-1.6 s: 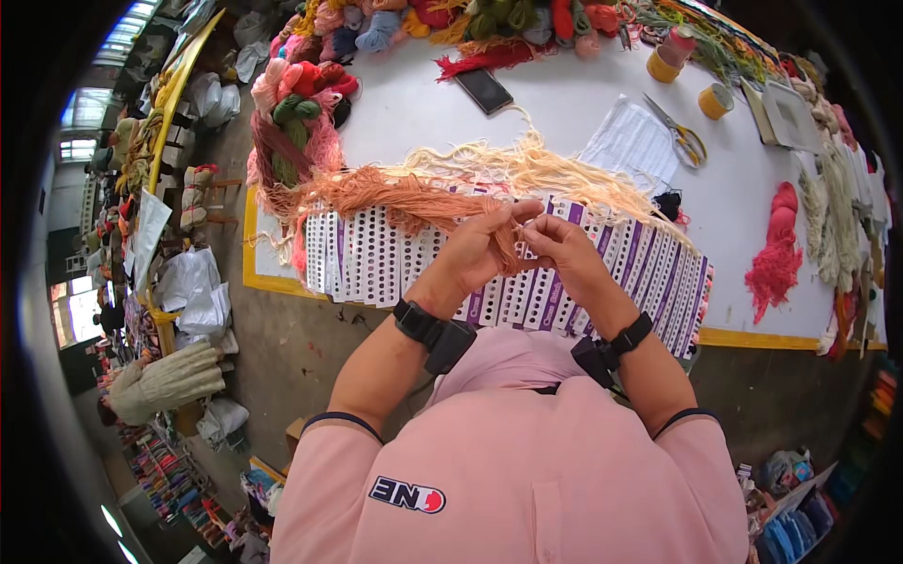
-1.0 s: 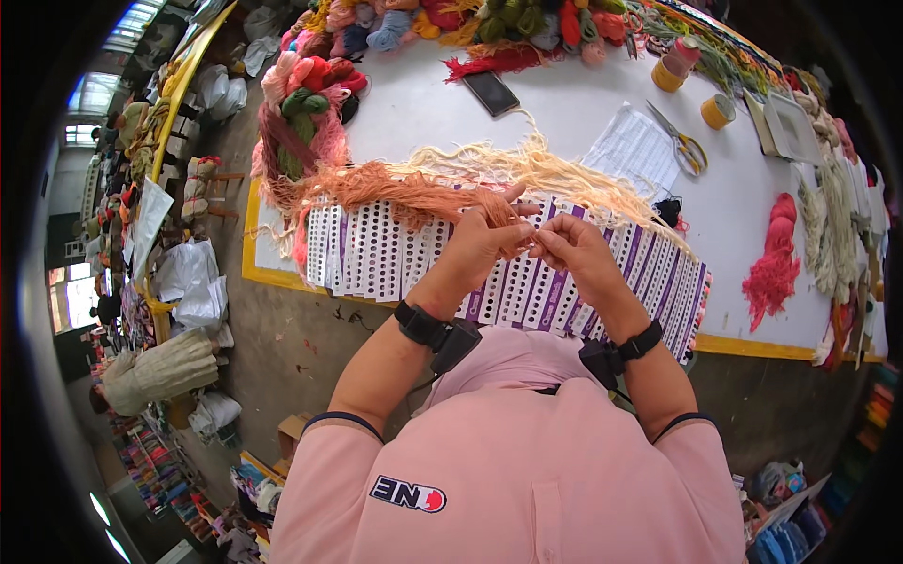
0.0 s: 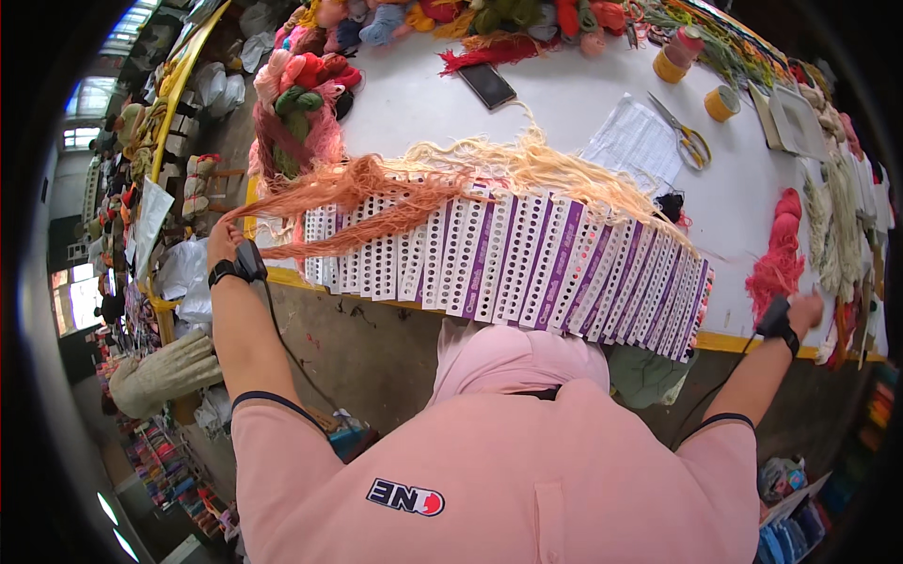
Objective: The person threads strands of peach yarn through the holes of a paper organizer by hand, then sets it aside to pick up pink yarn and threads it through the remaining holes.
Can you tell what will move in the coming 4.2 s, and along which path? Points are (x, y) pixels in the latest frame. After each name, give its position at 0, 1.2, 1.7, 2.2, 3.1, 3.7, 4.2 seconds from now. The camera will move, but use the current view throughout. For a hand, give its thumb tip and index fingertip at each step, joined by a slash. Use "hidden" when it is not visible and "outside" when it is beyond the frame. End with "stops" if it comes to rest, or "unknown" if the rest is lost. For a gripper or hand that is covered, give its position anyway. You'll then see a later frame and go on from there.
peach-orange yarn bundle: (346, 204) (406, 202) (402, 187) (415, 199) (413, 192) (421, 184) (417, 181)
left hand: (242, 214)/(245, 212) (522, 213)/(521, 217) (504, 194)/(513, 203) (522, 224)/(517, 230) (509, 209)/(529, 211) (508, 204)/(530, 205) (518, 196)/(522, 190)
right hand: (798, 282)/(808, 277) (540, 208)/(535, 204) (535, 206)/(530, 188) (533, 204)/(528, 177) (518, 218)/(523, 219) (521, 217)/(517, 222) (533, 210)/(528, 211)

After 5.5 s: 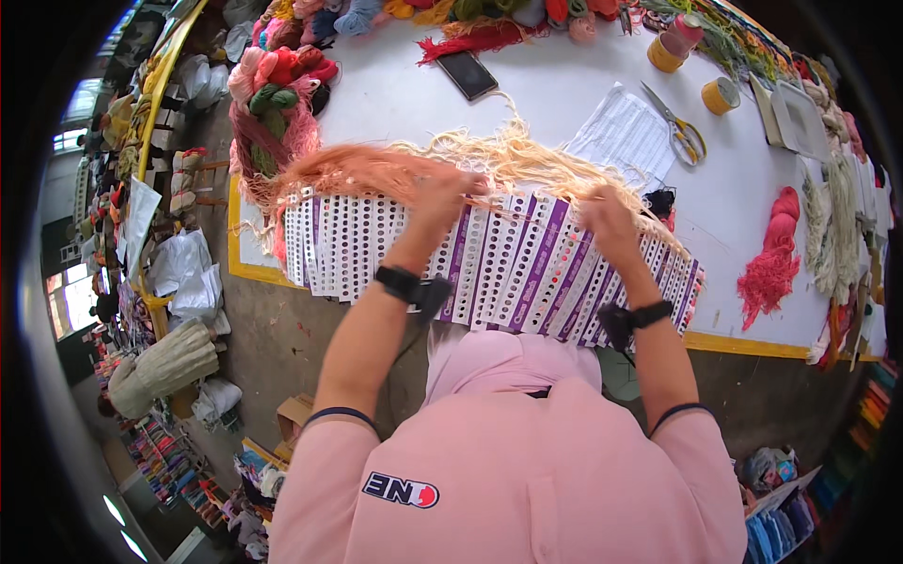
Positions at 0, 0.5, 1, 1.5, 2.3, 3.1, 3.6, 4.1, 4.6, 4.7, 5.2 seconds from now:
peach-orange yarn bundle: (374, 171) (411, 148) (414, 147) (416, 155) (343, 177) (358, 172) (377, 153) (428, 172) stops
left hand: (464, 180)/(476, 181) (519, 203)/(523, 206) (526, 202)/(525, 209) (522, 217)/(526, 222) (307, 159)/(322, 153) (480, 175)/(480, 173) (385, 80)/(403, 73) (506, 218)/(536, 218) (533, 241)/(538, 219) (532, 242)/(536, 219) (493, 223)/(503, 192)
right hand: (598, 206)/(596, 207) (535, 201)/(538, 203) (540, 201)/(538, 196) (541, 211)/(535, 192) (516, 220)/(518, 212) (521, 275)/(518, 245) (584, 250)/(588, 233) (529, 250)/(528, 251) (551, 247)/(545, 256) (550, 249)/(544, 258) (613, 235)/(604, 235)

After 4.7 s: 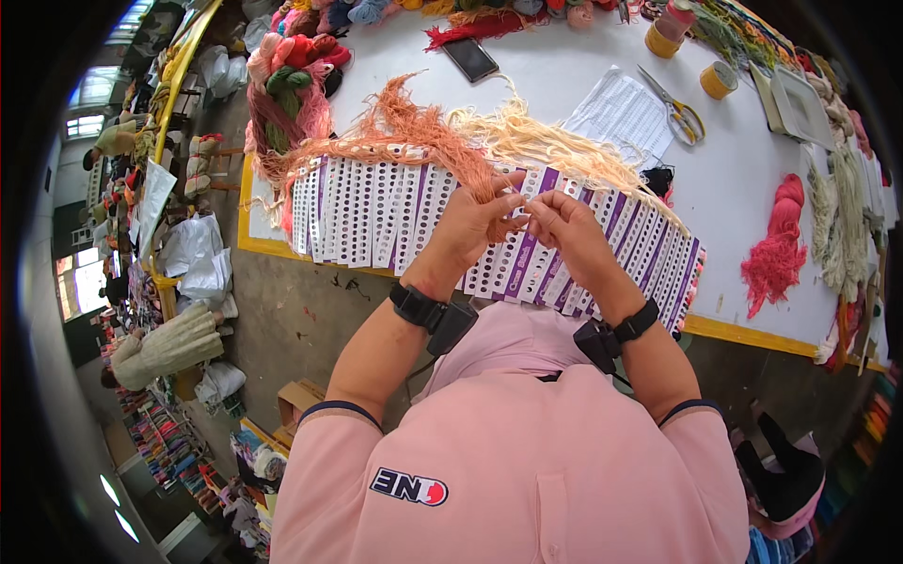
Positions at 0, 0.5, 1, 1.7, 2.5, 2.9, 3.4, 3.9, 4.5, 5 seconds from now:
peach-orange yarn bundle: (427, 133) (420, 130) (434, 135) (331, 199) (420, 157) (418, 157) (421, 155) (400, 141) (420, 150) (427, 145)
left hand: (516, 197)/(523, 180) (477, 177)/(488, 152) (534, 220)/(528, 176) (189, 190)/(190, 188) (532, 184)/(531, 188) (536, 183)/(535, 188) (529, 174)/(532, 183) (325, 97)/(331, 92) (517, 164)/(547, 168) (521, 160)/(549, 167)
right hand: (535, 206)/(530, 215) (598, 193)/(588, 192) (536, 203)/(531, 205) (803, 301)/(806, 307) (543, 182)/(547, 184) (550, 184)/(546, 179) (554, 189)/(547, 176) (556, 189)/(553, 194) (523, 193)/(522, 196) (541, 194)/(536, 198)

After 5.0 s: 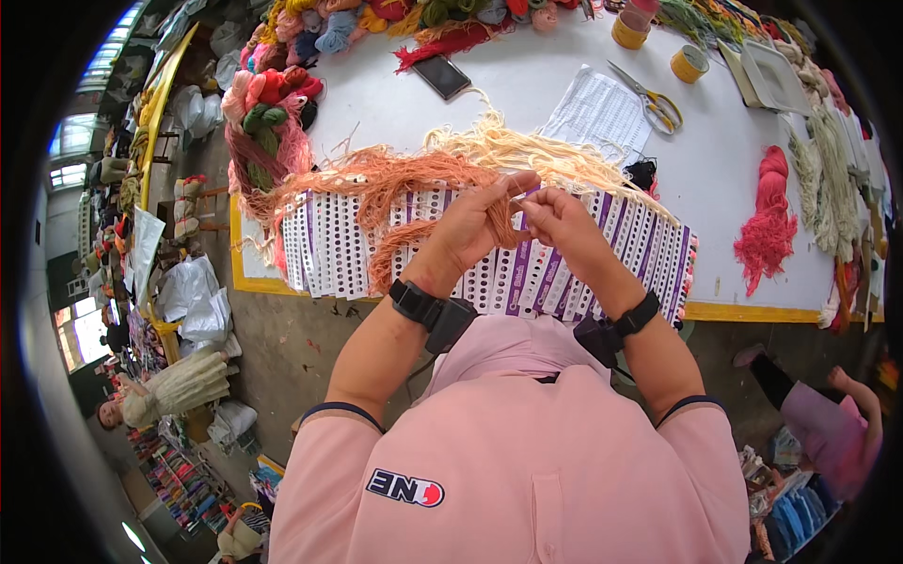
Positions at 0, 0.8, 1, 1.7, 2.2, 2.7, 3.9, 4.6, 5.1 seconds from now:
peach-orange yarn bundle: (409, 173) (402, 174) (398, 176) (394, 160) (444, 152) (448, 153) (397, 152) (419, 169) (388, 148)
left hand: (504, 177)/(532, 179) (494, 168)/(527, 170) (487, 173)/(509, 191) (488, 154)/(485, 163) (557, 198)/(548, 200) (556, 200)/(560, 203) (316, 142)/(321, 138) (535, 200)/(534, 198) (340, 103)/(343, 113)
right hand: (527, 207)/(523, 212) (527, 203)/(523, 207) (528, 213)/(527, 219) (652, 200)/(646, 196) (576, 194)/(577, 196) (565, 192)/(565, 185) (579, 197)/(576, 188) (565, 184)/(565, 178) (566, 192)/(568, 197)

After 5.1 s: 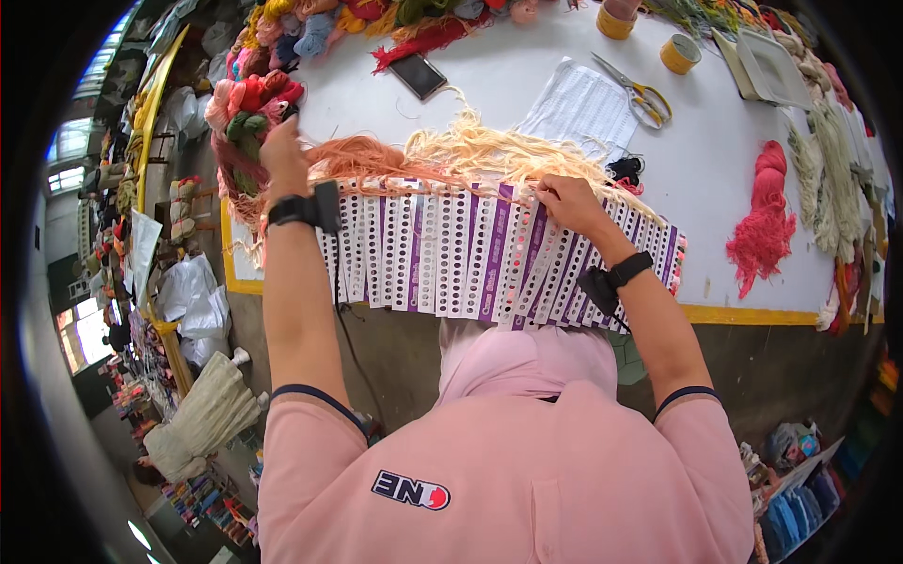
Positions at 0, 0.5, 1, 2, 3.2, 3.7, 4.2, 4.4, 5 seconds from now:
peach-orange yarn bundle: (353, 157) (419, 156) (425, 173) (433, 182) (348, 175) (442, 159) (442, 157) (446, 156) (418, 153)
left hand: (302, 115)/(306, 125) (416, 139)/(420, 146) (515, 196)/(538, 194) (535, 212)/(550, 198) (224, 200)/(231, 204) (553, 206)/(538, 209) (549, 201)/(553, 208) (551, 201)/(552, 209) (462, 170)/(469, 162)
right hand: (538, 193)/(541, 198) (541, 196)/(543, 195) (534, 222)/(533, 220) (552, 234)/(548, 240) (822, 286)/(826, 282) (563, 200)/(565, 203) (562, 199)/(556, 197) (564, 199)/(557, 199) (566, 205)/(565, 212)

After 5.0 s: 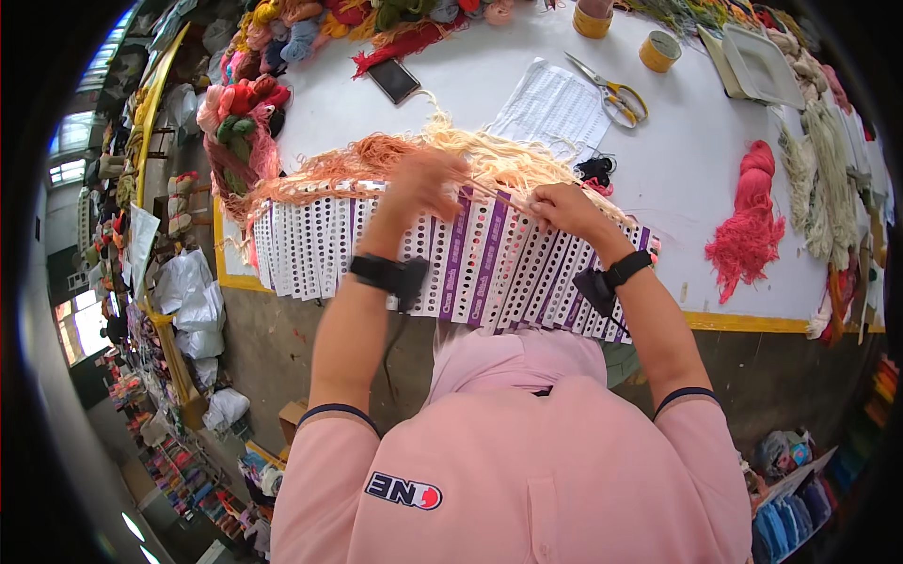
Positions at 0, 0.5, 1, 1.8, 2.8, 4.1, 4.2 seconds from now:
peach-orange yarn bundle: (384, 158) (377, 174) (404, 178) (363, 179) (435, 176) (407, 172) (383, 163)
left hand: (425, 173)/(432, 165) (460, 181)/(485, 180) (488, 197)/(521, 198) (222, 180)/(226, 183) (530, 203)/(531, 206) (461, 168)/(466, 158) (261, 127)/(268, 123)
right hand: (533, 207)/(532, 214) (530, 235)/(521, 223) (511, 223)/(506, 226) (776, 286)/(772, 280) (549, 205)/(547, 203) (555, 213)/(549, 213) (540, 213)/(536, 210)

